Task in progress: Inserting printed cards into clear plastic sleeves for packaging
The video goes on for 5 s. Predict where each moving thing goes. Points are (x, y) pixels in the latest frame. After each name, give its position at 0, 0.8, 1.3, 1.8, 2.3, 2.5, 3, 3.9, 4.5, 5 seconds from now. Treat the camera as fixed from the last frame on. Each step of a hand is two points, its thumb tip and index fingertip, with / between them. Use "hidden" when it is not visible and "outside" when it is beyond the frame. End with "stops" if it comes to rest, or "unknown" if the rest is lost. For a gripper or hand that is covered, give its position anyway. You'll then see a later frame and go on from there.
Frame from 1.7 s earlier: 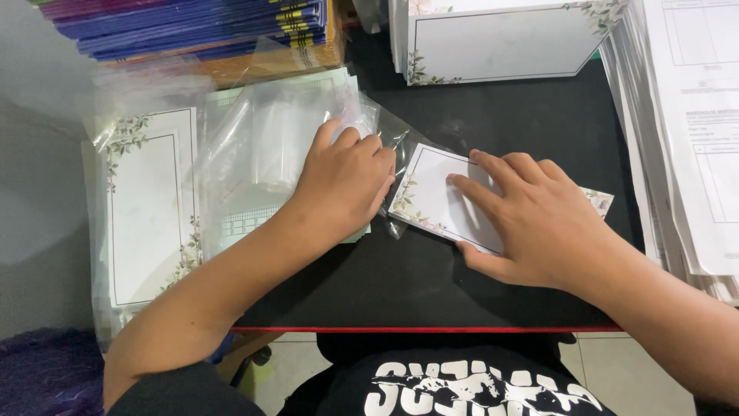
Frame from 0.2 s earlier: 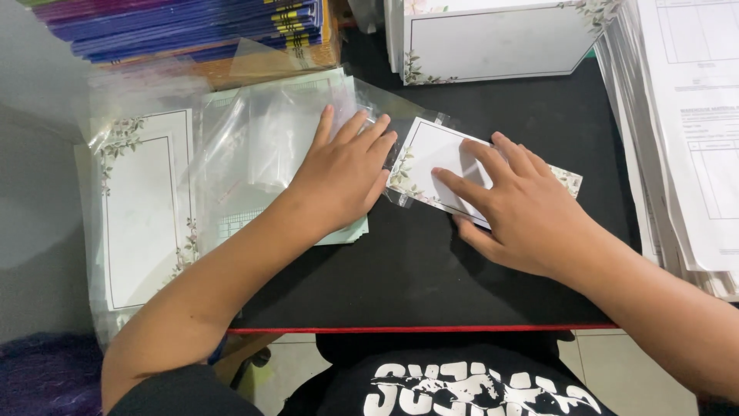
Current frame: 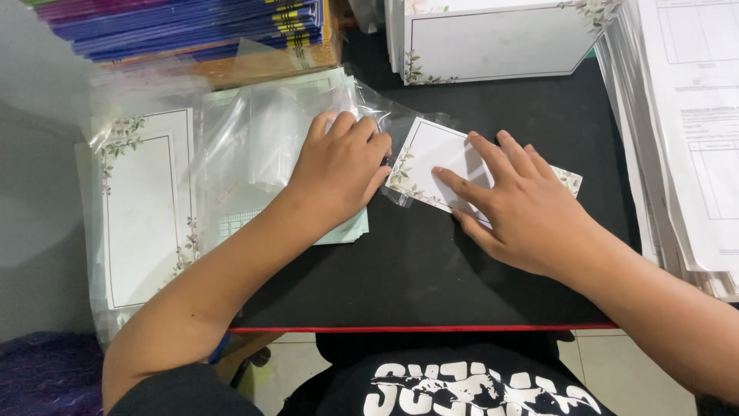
white floral printed card: (483, 176) (484, 174) (482, 173) (484, 174) (490, 169) (491, 164) (488, 166) (467, 161) (429, 143) (392, 152)
clear plastic sleeve: (352, 141) (354, 139) (353, 143) (355, 141) (355, 139) (356, 138) (352, 138) (347, 143) (353, 141) (370, 152)
left hand: (385, 168)/(377, 154) (377, 189)/(383, 173) (377, 192)/(388, 169) (384, 169)/(379, 162) (388, 161)/(379, 157) (386, 170)/(384, 157) (387, 166)/(402, 156) (407, 154)/(419, 157) (389, 124)/(402, 135) (431, 156)/(429, 161)
right hand: (458, 216)/(438, 170) (453, 212)/(437, 162) (452, 214)/(443, 156) (446, 221)/(446, 153) (462, 202)/(450, 172) (467, 198)/(448, 170) (464, 194)/(442, 173) (498, 165)/(468, 150) (472, 185)/(478, 117) (451, 203)/(444, 142)

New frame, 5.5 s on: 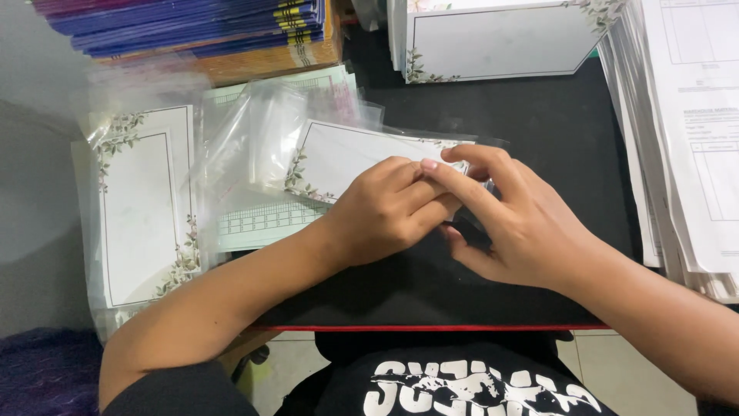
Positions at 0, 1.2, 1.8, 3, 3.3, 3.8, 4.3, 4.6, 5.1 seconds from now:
white floral printed card: (379, 168) (348, 150) (352, 178) (406, 182) (436, 142) (476, 202) (467, 210) stops
clear plastic sleeve: (381, 168) (363, 153) (375, 181) (423, 176) (447, 131) (471, 191) (461, 200) stops
left hand: (448, 192)/(459, 190) (438, 168)/(456, 167) (472, 250)/(478, 253) (404, 129)/(404, 147) (384, 97)/(397, 113) (400, 117)/(433, 109) (412, 127)/(417, 105) (401, 128)/(419, 134) (419, 146)/(422, 101)
right hand: (448, 221)/(431, 162) (452, 235)/(469, 140) (470, 173)/(451, 162) (526, 160)/(532, 143) (529, 142)/(608, 48) (527, 128)/(516, 87) (513, 132)/(518, 118) (551, 137)/(503, 125) (515, 134)/(531, 111)

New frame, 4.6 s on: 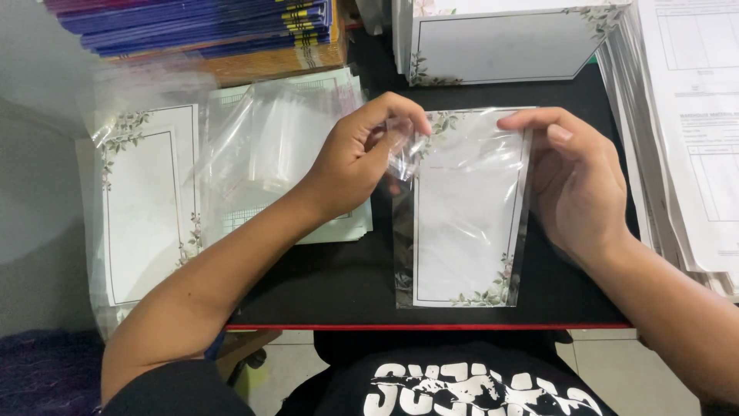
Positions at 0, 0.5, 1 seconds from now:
left hand: (407, 128)/(425, 134) (424, 145)/(428, 102) (438, 159)/(428, 162)
right hand: (553, 137)/(505, 126) (518, 135)/(534, 112) (427, 281)/(400, 230)

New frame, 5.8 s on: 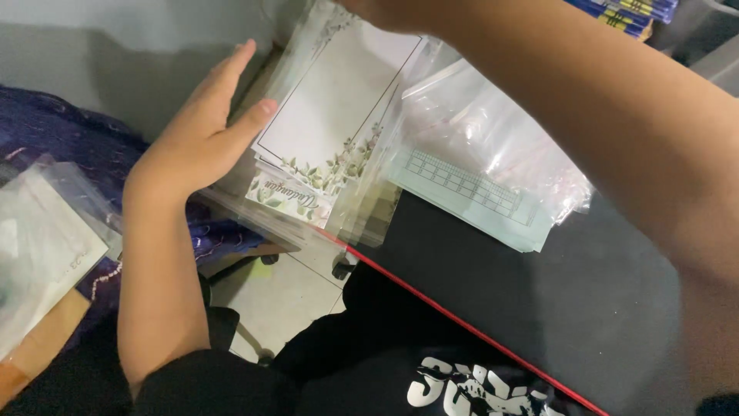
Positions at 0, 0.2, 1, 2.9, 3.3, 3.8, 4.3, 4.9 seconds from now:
white floral printed card: (341, 98) (326, 114) (340, 102) (347, 100) (352, 105) (365, 92) stops
clear plastic sleeve: (343, 101) (328, 116) (340, 105) (347, 102) (352, 108) (367, 92) stops
clear plastic sleeve: hidden hidden hidden hidden hidden (528, 119) (544, 121) (551, 121)
left hand: (269, 100)/(250, 40) (282, 119)/(271, 65) (295, 136)/(291, 70) (385, 169)/(367, 137) (360, 145)/(371, 133) (405, 156)/(416, 146) (512, 169)/(522, 136) (521, 175)/(510, 149)

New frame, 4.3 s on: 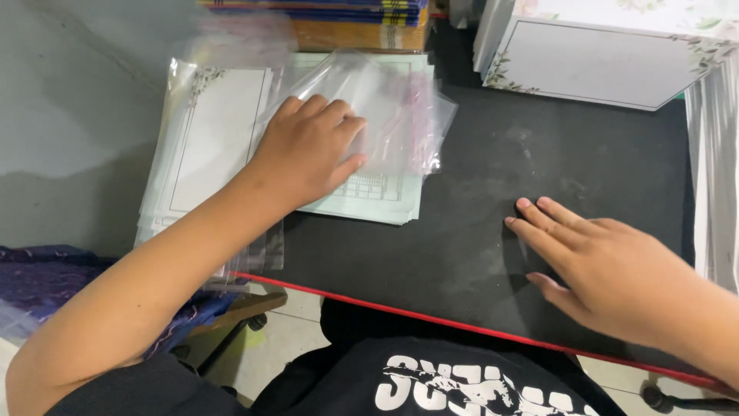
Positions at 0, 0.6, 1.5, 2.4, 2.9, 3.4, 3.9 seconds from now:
clear plastic sleeve: (358, 116) (364, 113) (364, 104) (300, 17) (444, 59) (518, 186) (486, 230)
left hand: (361, 161)/(356, 132) (368, 163)/(356, 146) (331, 123)/(333, 120) (274, 28)/(275, 38) (411, 91)/(434, 96) (470, 196)/(486, 202) (369, 141)/(351, 112)
right hand: (534, 283)/(512, 220) (494, 251)/(502, 206) (482, 264)/(473, 217) (483, 268)/(473, 220) (497, 259)/(551, 146) (525, 238)/(534, 234) (516, 231)/(512, 180)

